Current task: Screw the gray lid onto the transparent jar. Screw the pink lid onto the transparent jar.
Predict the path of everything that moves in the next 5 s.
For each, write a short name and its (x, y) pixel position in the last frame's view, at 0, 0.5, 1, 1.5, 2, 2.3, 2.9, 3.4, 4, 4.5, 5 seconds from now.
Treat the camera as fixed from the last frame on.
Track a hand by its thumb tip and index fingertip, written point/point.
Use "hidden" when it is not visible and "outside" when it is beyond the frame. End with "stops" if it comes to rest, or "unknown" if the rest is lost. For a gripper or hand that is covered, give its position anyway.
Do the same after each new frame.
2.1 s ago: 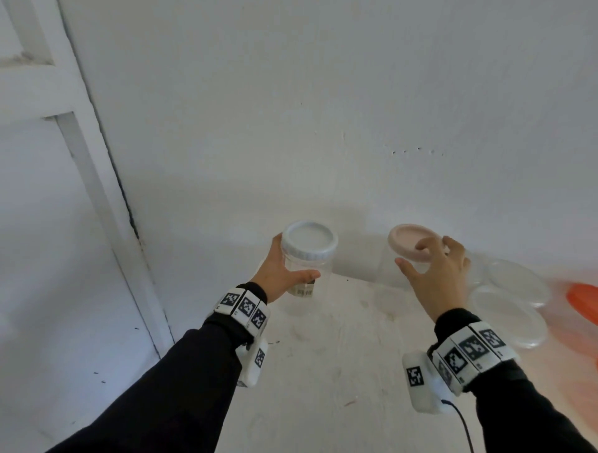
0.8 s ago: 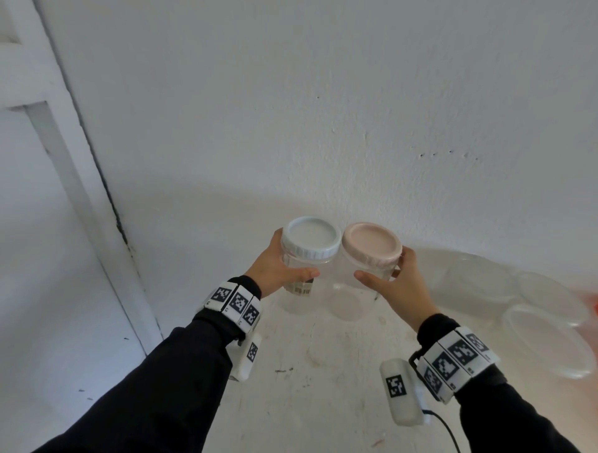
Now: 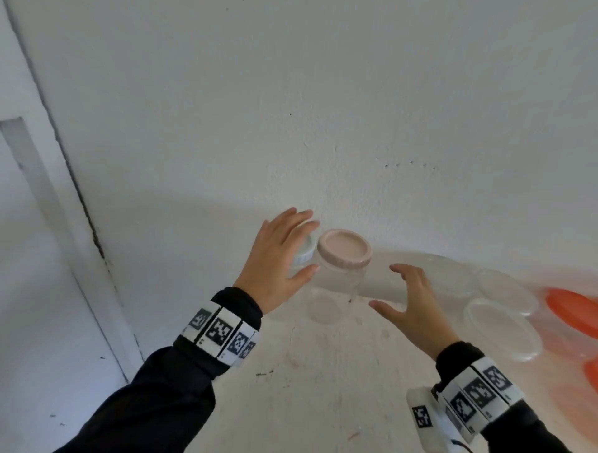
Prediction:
clear jar with clear lid: (490, 342) (485, 344) (418, 343) (390, 307) (387, 300) (394, 302) stops
clear jar with clear lid: (441, 290) (441, 290) (441, 290) (441, 290) (441, 290) (441, 290) (438, 292) (439, 304) (446, 305) stops
clear jar with clear lid: (501, 297) (501, 297) (501, 297) (501, 297) (501, 297) (501, 297) (501, 297) (501, 297) (501, 297) (498, 306) (510, 356)
left hand: (323, 263)/(320, 222) (368, 277)/(366, 241) (361, 274)/(361, 245) (362, 274)/(361, 246) (362, 274)/(362, 245) (361, 275)/(360, 246) (359, 274)/(357, 246) (358, 275)/(355, 248) (358, 274)/(356, 247) (358, 273)/(357, 247) (369, 267)/(364, 247)
right hand: (372, 304)/(390, 267) (468, 335)/(485, 310) (418, 356)/(414, 306) (383, 312)/(386, 272) (376, 305)/(382, 267) (403, 283)/(405, 255) (431, 289)/(435, 263) (432, 305)/(430, 277) (482, 286)/(484, 272) (483, 304)/(481, 281) (493, 349)/(490, 317)

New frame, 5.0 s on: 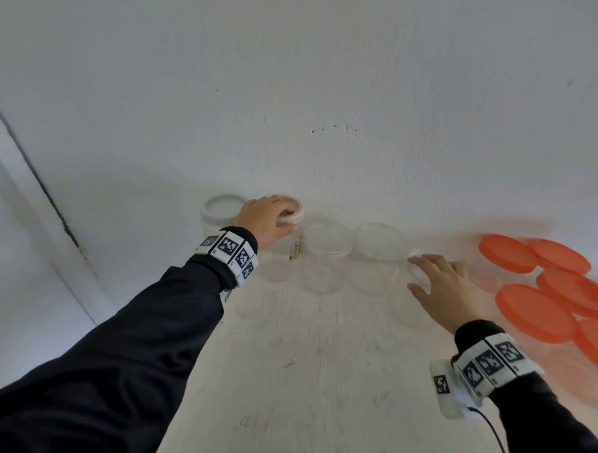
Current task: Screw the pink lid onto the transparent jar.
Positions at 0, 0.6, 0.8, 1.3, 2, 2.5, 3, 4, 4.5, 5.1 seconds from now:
clear jar with clear lid: (423, 289) (370, 305) (367, 302) (379, 311) (419, 278) (386, 222) (378, 213) stops
clear jar with orange lid: (525, 325) (525, 325) (525, 325) (524, 330) (471, 303) (436, 294) (429, 280) (423, 267) stops
clear jar with orange lid: (499, 264) (499, 264) (499, 264) (499, 264) (499, 264) (499, 264) (499, 264) (499, 264) (499, 262) (474, 271)
left hand: (298, 223)/(296, 207) (338, 259)/(343, 243) (362, 278)/(365, 253) (385, 326)/(371, 283) (429, 295)/(407, 230) (401, 227)/(371, 183) (384, 215)/(380, 193) (395, 216)/(376, 196) stops
right hand: (410, 285)/(410, 259) (373, 311)/(378, 290) (390, 292)/(392, 276) (487, 307)/(506, 285) (475, 304)/(469, 283) (442, 296)/(431, 281) (436, 283)/(427, 268) (442, 258)/(440, 245) (487, 272)/(500, 250) (474, 275)/(473, 259)

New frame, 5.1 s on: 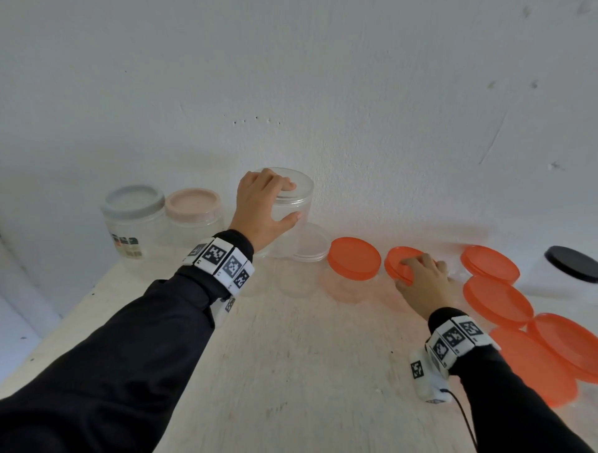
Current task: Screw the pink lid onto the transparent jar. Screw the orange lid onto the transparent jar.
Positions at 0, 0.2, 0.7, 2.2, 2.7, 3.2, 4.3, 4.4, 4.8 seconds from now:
clear jar with clear lid: (284, 207) (284, 207) (285, 208) (276, 203) (278, 202) (273, 203) stops
clear jar with orange lid: (490, 310) (490, 310) (490, 310) (476, 315) (459, 320) (406, 342) (403, 312) (407, 272) (386, 242)
clear jar with orange lid: (533, 370) (533, 370) (533, 370) (533, 370) (533, 370) (533, 370) (480, 384) (482, 383) (474, 370)
left hand: (301, 213)/(290, 193) (300, 214)/(289, 193) (300, 217)/(289, 192) (284, 216)/(284, 183) (290, 215)/(287, 181) (333, 233)/(334, 205) (409, 342)/(413, 273) (413, 302)/(411, 234) (399, 262)/(388, 210)
right hand: (399, 280)/(402, 263) (394, 280)/(396, 264) (412, 294)/(423, 269) (475, 335)/(488, 302) (476, 341)/(469, 301) (431, 361)/(406, 319) (462, 372)/(442, 317) (458, 370)/(441, 316) (443, 383)/(439, 310)

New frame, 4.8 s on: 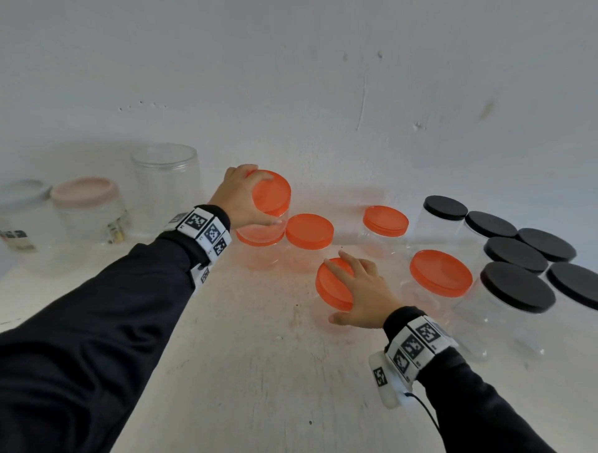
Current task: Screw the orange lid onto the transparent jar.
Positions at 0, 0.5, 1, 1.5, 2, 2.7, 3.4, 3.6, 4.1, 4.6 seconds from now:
clear jar with orange lid: (337, 296) (342, 292) (346, 289) (332, 201) (311, 202) stops
clear jar with orange lid: (382, 232) (382, 232) (382, 232) (382, 232) (382, 232) (382, 232) (382, 232) (379, 227) (362, 233) (350, 236)
left hand: (282, 220)/(272, 175) (277, 210)/(269, 179) (276, 210)/(269, 185) (279, 209)/(267, 187) (279, 207)/(268, 188) (276, 208)/(267, 186) (279, 202)/(268, 185) stops
right hand: (328, 318)/(325, 258) (341, 315)/(327, 257) (333, 314)/(338, 257) (321, 227)/(336, 177) (304, 225)/(340, 185) (303, 248)/(327, 224) (362, 224)/(366, 203) (362, 223)/(379, 205) (351, 239)/(359, 219) (340, 245)/(345, 224)

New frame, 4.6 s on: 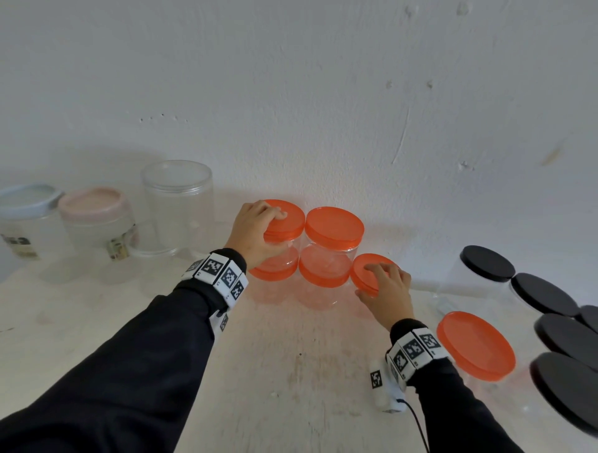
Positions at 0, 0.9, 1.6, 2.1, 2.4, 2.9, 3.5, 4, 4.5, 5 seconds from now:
clear jar with orange lid: (467, 356) (474, 361) (390, 350) (384, 317) (392, 262) (387, 257) (387, 254) (386, 249) stops
right hand: (358, 290)/(367, 266) (410, 322)/(449, 310) (359, 352)/(379, 304) (360, 325)/(388, 275) (365, 274)/(401, 235) (365, 270)/(425, 243) (358, 276)/(383, 261) (358, 272)/(398, 262) (359, 276)/(415, 264) (442, 321)/(466, 293)

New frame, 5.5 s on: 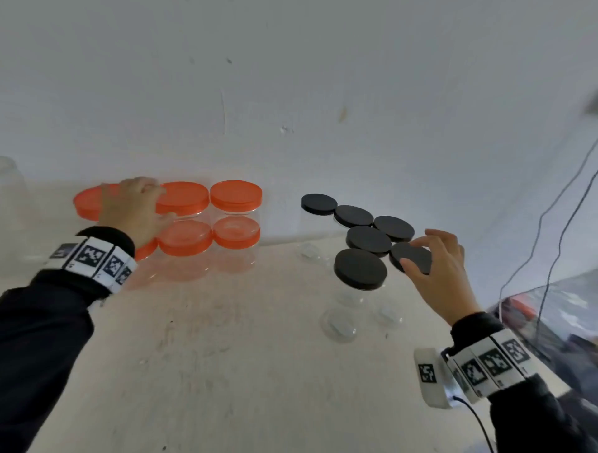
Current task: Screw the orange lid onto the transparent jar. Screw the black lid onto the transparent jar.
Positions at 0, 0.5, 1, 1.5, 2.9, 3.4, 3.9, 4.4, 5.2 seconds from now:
tall clear jar with black lid: (351, 294) (356, 293) (315, 286) (233, 269) (231, 268) (232, 268) (231, 267) (213, 259) (213, 260)
tall clear jar with black lid: (402, 281) (409, 284) (399, 293) (310, 292) (276, 222) stops
tall clear jar with black lid: (365, 246) (365, 246) (365, 246) (365, 246) (365, 246) (365, 246) (359, 262) (316, 288) (283, 322)
left hand: (176, 214)/(168, 191) (386, 297)/(362, 251) (335, 282)/(317, 239) (254, 260)/(225, 227) (253, 257)/(222, 223) (250, 259)/(221, 224) (258, 258)/(233, 233) (235, 253)/(223, 228) (231, 251)/(224, 226)
right hand: (404, 261)/(410, 246) (408, 285)/(413, 255) (397, 293)/(405, 275) (312, 302)/(312, 267) (267, 220)/(275, 205) (268, 221)/(275, 193) (347, 255)/(358, 233) (314, 289)/(314, 271) (340, 234)/(347, 211)

